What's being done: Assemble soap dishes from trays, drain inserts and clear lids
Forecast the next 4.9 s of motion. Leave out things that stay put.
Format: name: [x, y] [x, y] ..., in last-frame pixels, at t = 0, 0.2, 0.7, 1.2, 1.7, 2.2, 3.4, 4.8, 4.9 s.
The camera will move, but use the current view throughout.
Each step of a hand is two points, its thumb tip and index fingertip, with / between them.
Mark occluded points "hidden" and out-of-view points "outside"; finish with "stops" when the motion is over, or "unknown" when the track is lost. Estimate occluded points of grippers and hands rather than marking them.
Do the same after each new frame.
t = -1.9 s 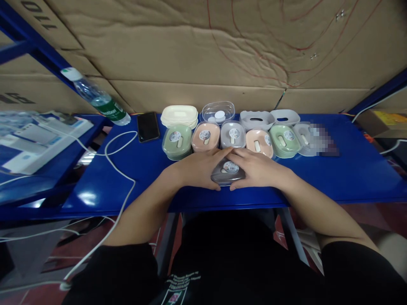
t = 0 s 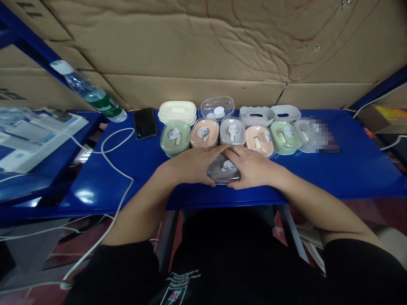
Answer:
clear lid with sticker: [223, 169] [223, 170] [224, 170] [224, 170] [227, 172] [227, 175] [347, 173] stops
gray drain insert on cream tray: [223, 173] [223, 174] [224, 174] [224, 174] [226, 176] [226, 178] [343, 175] stops
left hand: [214, 183]/[231, 144] [212, 183]/[230, 146] [210, 180]/[225, 145] [214, 186]/[227, 148] [214, 186]/[227, 145] [215, 188]/[231, 149] [266, 158]/[268, 148] [254, 154]/[260, 147] [254, 154]/[259, 148]
right hand: [228, 185]/[220, 151] [227, 187]/[221, 151] [229, 189]/[217, 154] [230, 189]/[217, 154] [230, 199]/[220, 154] [232, 197]/[219, 178] [299, 169]/[312, 153] [267, 157]/[264, 146] [268, 157]/[264, 147]

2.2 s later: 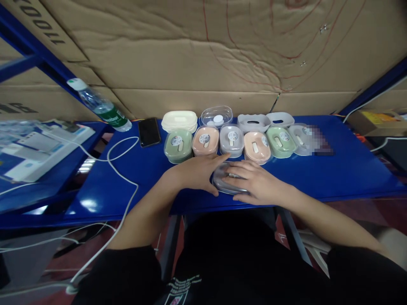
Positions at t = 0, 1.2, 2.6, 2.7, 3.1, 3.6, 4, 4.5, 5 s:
clear lid with sticker: [229, 177] [337, 173] stops
gray drain insert on cream tray: [228, 180] [336, 175] stops
left hand: [217, 191]/[232, 154] [264, 162]/[266, 152] [253, 158]/[258, 151] [253, 159]/[258, 152] [252, 163]/[260, 148] [252, 164]/[258, 149] [254, 163]/[258, 150] [254, 161]/[260, 149] [253, 160]/[258, 148]
right hand: [233, 199]/[220, 181] [296, 172]/[307, 156] [266, 160]/[262, 151] [266, 161]/[262, 152] [263, 165]/[261, 151] [263, 163]/[257, 154] [259, 166]/[257, 153] [251, 167]/[247, 134] [250, 166]/[248, 133]

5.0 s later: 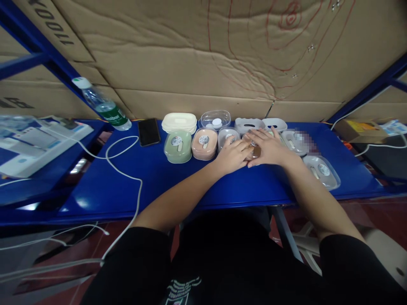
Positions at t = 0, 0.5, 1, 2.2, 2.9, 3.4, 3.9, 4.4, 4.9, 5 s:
cream soap tray: [179, 121] [179, 121] [186, 121] [238, 167] [227, 179] [229, 178] stops
gray slotted drain insert: [249, 124] [249, 124] [249, 124] [249, 124] [249, 124] [249, 124] [249, 124] [248, 120] [241, 156] [238, 158]
left hand: [249, 162]/[254, 151] [208, 111]/[205, 107] [193, 131]/[189, 124] [234, 183]/[242, 153] [223, 180]/[227, 168] [227, 179]/[227, 170] [226, 176]/[227, 168] [232, 161]/[240, 148] [228, 169]/[243, 147] [228, 171]/[241, 146]
right hand: [246, 167]/[244, 136] [244, 136]/[242, 124] [257, 130]/[255, 128] [236, 161]/[230, 161] [233, 171]/[233, 168] [262, 125]/[258, 123] [261, 126]/[256, 126] [269, 119]/[263, 126] [243, 136]/[246, 144] [243, 137]/[245, 143]

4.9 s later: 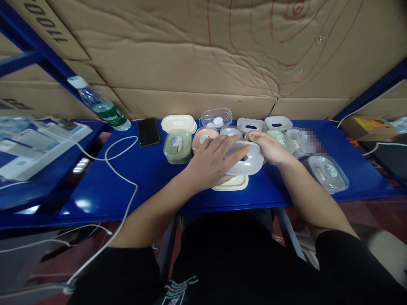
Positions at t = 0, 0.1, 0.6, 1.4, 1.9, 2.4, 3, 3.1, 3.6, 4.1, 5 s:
gray slotted drain insert: [244, 158] [240, 159] [235, 170] [231, 175] [231, 175] [232, 174] [231, 174] stops
clear lid with sticker: [216, 118] [216, 118] [216, 118] [216, 118] [216, 118] [217, 118] [219, 115] [218, 109] [238, 143] [236, 167] [230, 173]
left hand: [230, 170]/[246, 148] [230, 172]/[243, 146] [236, 186]/[237, 157] [223, 193]/[233, 162] [224, 192]/[230, 164] [227, 195]/[234, 159] [241, 182]/[241, 160] [241, 176]/[241, 158] [231, 160]/[236, 134] [230, 181]/[237, 151] [216, 185]/[233, 159]
right hand: [246, 136]/[249, 144] [245, 137]/[247, 143] [241, 192]/[226, 147] [236, 194]/[221, 154] [237, 188]/[224, 153] [234, 122]/[226, 121] [233, 120]/[229, 118] [232, 116]/[229, 112] [258, 134]/[252, 136] [243, 189]/[229, 141] [234, 193]/[220, 153]

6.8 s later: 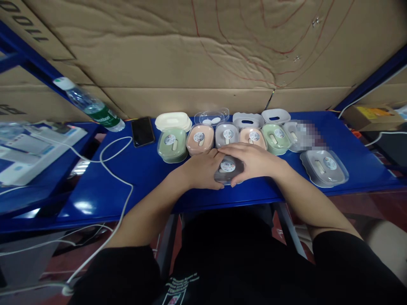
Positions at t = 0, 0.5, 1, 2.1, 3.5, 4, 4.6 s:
gray slotted drain insert: [228, 172] [229, 171] [235, 176] [296, 169] [305, 169] stops
clear lid with sticker: [228, 169] [229, 167] [236, 173] [297, 166] [305, 166] stops
cream soap tray: [173, 121] [173, 121] [173, 121] [173, 121] [177, 121] [175, 108] [224, 152]
left hand: [222, 185]/[229, 154] [221, 185]/[226, 154] [235, 194]/[241, 155] [230, 171]/[234, 150] [174, 130]/[171, 118] [175, 119]/[164, 104] [219, 171]/[213, 138]
right hand: [230, 188]/[216, 151] [228, 180]/[218, 150] [229, 183]/[229, 167] [290, 175]/[297, 166] [223, 163]/[220, 161] [224, 158]/[222, 155] [238, 146]/[238, 137]

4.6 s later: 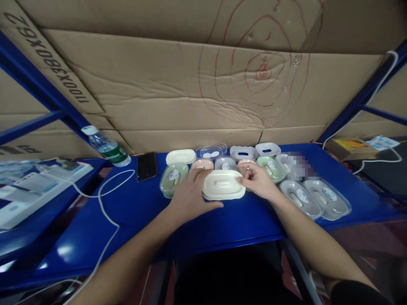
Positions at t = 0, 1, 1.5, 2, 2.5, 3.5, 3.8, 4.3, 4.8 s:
cream soap tray: [224, 185] [232, 206] [231, 205] [231, 206] [229, 208] [231, 219] stops
gray slotted drain insert: [244, 152] [242, 153] [240, 152] [238, 153] [241, 140] [229, 206] stops
left hand: [220, 205]/[213, 172] [231, 229]/[223, 198] [231, 231]/[222, 197] [230, 232]/[222, 196] [231, 222]/[221, 190] [224, 224]/[227, 189] [225, 229]/[226, 190] [225, 226]/[226, 189] [224, 226]/[224, 190]
right hand: [237, 179]/[236, 170] [242, 153]/[241, 157] [238, 155]/[240, 162] [238, 158]/[236, 161] [249, 147]/[248, 147] [233, 197]/[228, 192] [235, 195]/[234, 198] [233, 191]/[233, 196] [230, 185]/[224, 183]

